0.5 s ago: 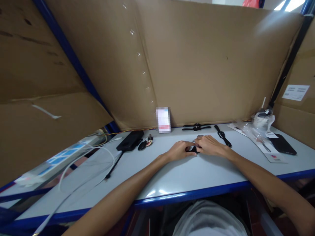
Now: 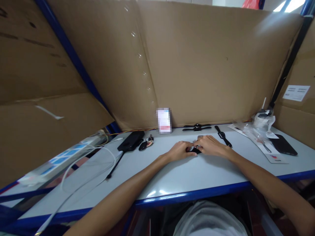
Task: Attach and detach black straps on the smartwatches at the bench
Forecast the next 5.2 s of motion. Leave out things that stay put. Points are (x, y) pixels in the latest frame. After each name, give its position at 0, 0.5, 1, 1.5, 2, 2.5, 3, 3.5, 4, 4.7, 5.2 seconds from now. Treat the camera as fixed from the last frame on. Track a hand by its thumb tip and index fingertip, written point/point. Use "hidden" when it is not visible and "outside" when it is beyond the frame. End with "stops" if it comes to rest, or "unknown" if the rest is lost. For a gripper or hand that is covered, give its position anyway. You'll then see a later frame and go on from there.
small black cap plate: hidden hidden hidden hidden hidden (196, 149) (198, 142) (209, 139) stops
left hand: (197, 155)/(194, 151) (197, 155)/(197, 147) (197, 155)/(195, 151) (197, 155)/(196, 148) (197, 155)/(197, 148) (197, 155)/(196, 151) (196, 155)/(195, 149) (196, 155)/(195, 149) (197, 154)/(195, 149) (195, 150)/(197, 151) (192, 148)/(194, 147)
right hand: (200, 147)/(195, 149) (203, 145)/(201, 148) (201, 149)/(197, 151) (200, 147)/(198, 146) (207, 142)/(204, 144) (198, 154)/(198, 149) (198, 143)/(201, 144) (210, 138)/(212, 140) (208, 136)/(208, 137) (207, 136)/(208, 137) (201, 143)/(202, 146)

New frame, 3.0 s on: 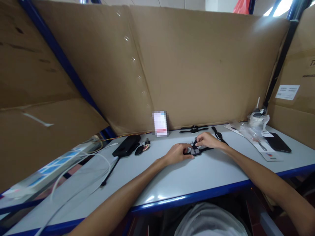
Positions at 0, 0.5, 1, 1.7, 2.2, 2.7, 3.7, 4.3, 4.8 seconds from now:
black two-handled watch-shaped tool: (195, 151) (197, 152) (197, 152) (196, 151) (193, 148) (193, 148) (194, 148) (228, 133) (225, 136)
small black cap plate: (195, 144) (206, 140) stops
left hand: (194, 157)/(192, 151) (194, 157)/(193, 151) (194, 156)/(193, 151) (193, 152)/(194, 153) (190, 150)/(191, 149) (189, 152)/(187, 150) (193, 150)/(192, 144) (189, 148)/(190, 147) (189, 148)/(191, 150)
right hand: (196, 145)/(199, 146) (207, 139)/(210, 141) (205, 137)/(206, 138) (205, 137)/(205, 138) (199, 144)/(200, 148) (203, 138)/(203, 140) (196, 147)/(195, 148) (225, 130)/(227, 132) (223, 133)/(224, 134)

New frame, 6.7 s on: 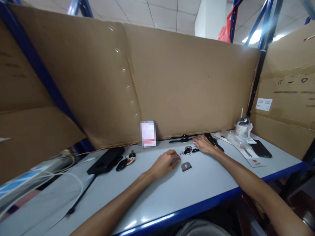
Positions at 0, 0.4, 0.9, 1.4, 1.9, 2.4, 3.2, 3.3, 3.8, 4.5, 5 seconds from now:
black two-handled watch-shaped tool: (185, 140) (185, 140) (182, 145) (177, 153) (176, 153) (172, 154) (164, 156) (165, 155) (186, 161) (188, 163) (189, 163)
grey slotted metal blade: (186, 167) (186, 167) (186, 167) (186, 167) (184, 165) (196, 152) (195, 148) stops
grey slotted metal blade: (188, 148) (188, 148) (188, 148) hidden hidden (195, 145) hidden hidden hidden (192, 144) (192, 144)
left hand: (179, 159)/(181, 161) (179, 159)/(181, 161) (179, 159)/(180, 160) (170, 153)/(173, 152) (174, 156)/(174, 152) (168, 157)/(168, 155) (162, 158)/(159, 157) (162, 159)/(159, 157) (182, 165)/(183, 161) (185, 166)/(184, 162) (186, 166)/(184, 162)

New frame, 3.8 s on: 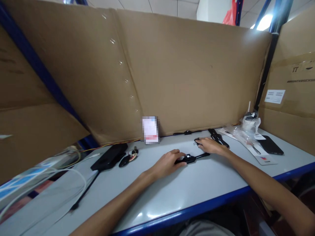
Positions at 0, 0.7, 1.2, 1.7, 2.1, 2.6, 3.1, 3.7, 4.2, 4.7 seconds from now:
black two-handled watch-shaped tool: (190, 159) (191, 160) (192, 160) (190, 160) (188, 159) (187, 153) (202, 161) (195, 162) stops
grey slotted metal blade: (197, 146) (197, 146) (197, 146) (197, 146) (197, 146) (197, 146) (197, 146) (197, 146) (197, 146) (191, 150)
left hand: (185, 163)/(186, 158) (188, 164)/(187, 159) (189, 164)/(187, 159) (188, 163)/(189, 156) (188, 162)/(189, 158) (187, 160)/(188, 156) (184, 158)/(188, 151) (162, 148)/(165, 145) (173, 151)/(176, 146) (178, 154)/(181, 151)
right hand: (199, 146)/(196, 144) (200, 146)/(198, 143) (196, 144)/(193, 145) (194, 155)/(189, 157) (194, 155)/(189, 158) (194, 155)/(189, 156) (195, 159)/(197, 158) (211, 141)/(210, 141) (202, 145)/(200, 145) (200, 152)/(197, 151)

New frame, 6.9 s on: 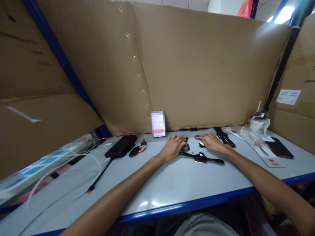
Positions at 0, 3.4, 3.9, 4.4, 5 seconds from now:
left hand: (185, 143)/(188, 142) (186, 148)/(188, 150) (186, 149)/(189, 148) (186, 145)/(188, 147) (192, 163)/(195, 164)

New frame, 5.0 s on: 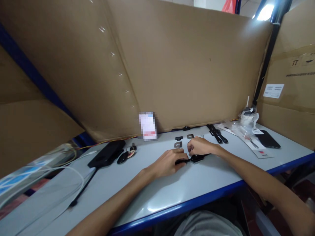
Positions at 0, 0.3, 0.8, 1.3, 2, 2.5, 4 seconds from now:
black two-handled watch-shaped tool: (196, 158) (198, 162) (195, 160) (190, 159) (189, 158) (189, 158) (192, 156)
left hand: (185, 162)/(189, 163) (185, 164)/(187, 165) (189, 164)/(187, 158) (189, 164)/(191, 154) stops
right hand: (192, 154)/(189, 154) (207, 147)/(205, 147) (195, 154)/(196, 153) (196, 155)/(193, 157) (195, 153)/(193, 157) (195, 152)/(192, 157) (197, 146)/(194, 151)

